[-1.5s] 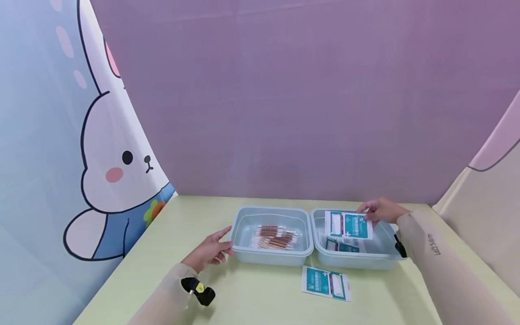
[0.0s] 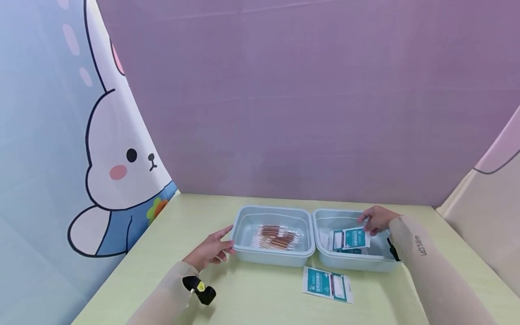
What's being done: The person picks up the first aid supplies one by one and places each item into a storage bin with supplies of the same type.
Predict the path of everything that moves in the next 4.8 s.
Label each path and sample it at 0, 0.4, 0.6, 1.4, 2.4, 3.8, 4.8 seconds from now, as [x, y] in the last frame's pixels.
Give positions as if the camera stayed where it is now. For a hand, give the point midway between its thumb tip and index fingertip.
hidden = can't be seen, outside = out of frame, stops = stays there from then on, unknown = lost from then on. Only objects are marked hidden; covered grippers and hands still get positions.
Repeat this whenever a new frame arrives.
teal and white dressing packet: [328, 285] [328, 285] [328, 285] [328, 285] [328, 285] [327, 284] [332, 296]
right hand: [360, 227] [351, 220] [349, 227] [337, 250] [339, 280] [337, 292] [336, 294]

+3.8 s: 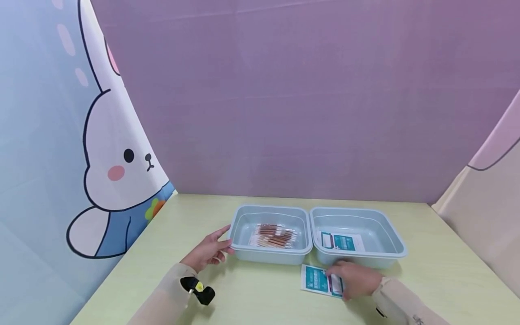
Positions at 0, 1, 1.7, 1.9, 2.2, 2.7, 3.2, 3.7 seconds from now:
teal and white dressing packet: [325, 282] [330, 294] [330, 281] [330, 274] [333, 255] [336, 228] [342, 210] [341, 218]
right hand: [335, 289] [334, 291] [336, 272] [338, 264] [341, 247] [346, 222] [350, 203] [346, 209]

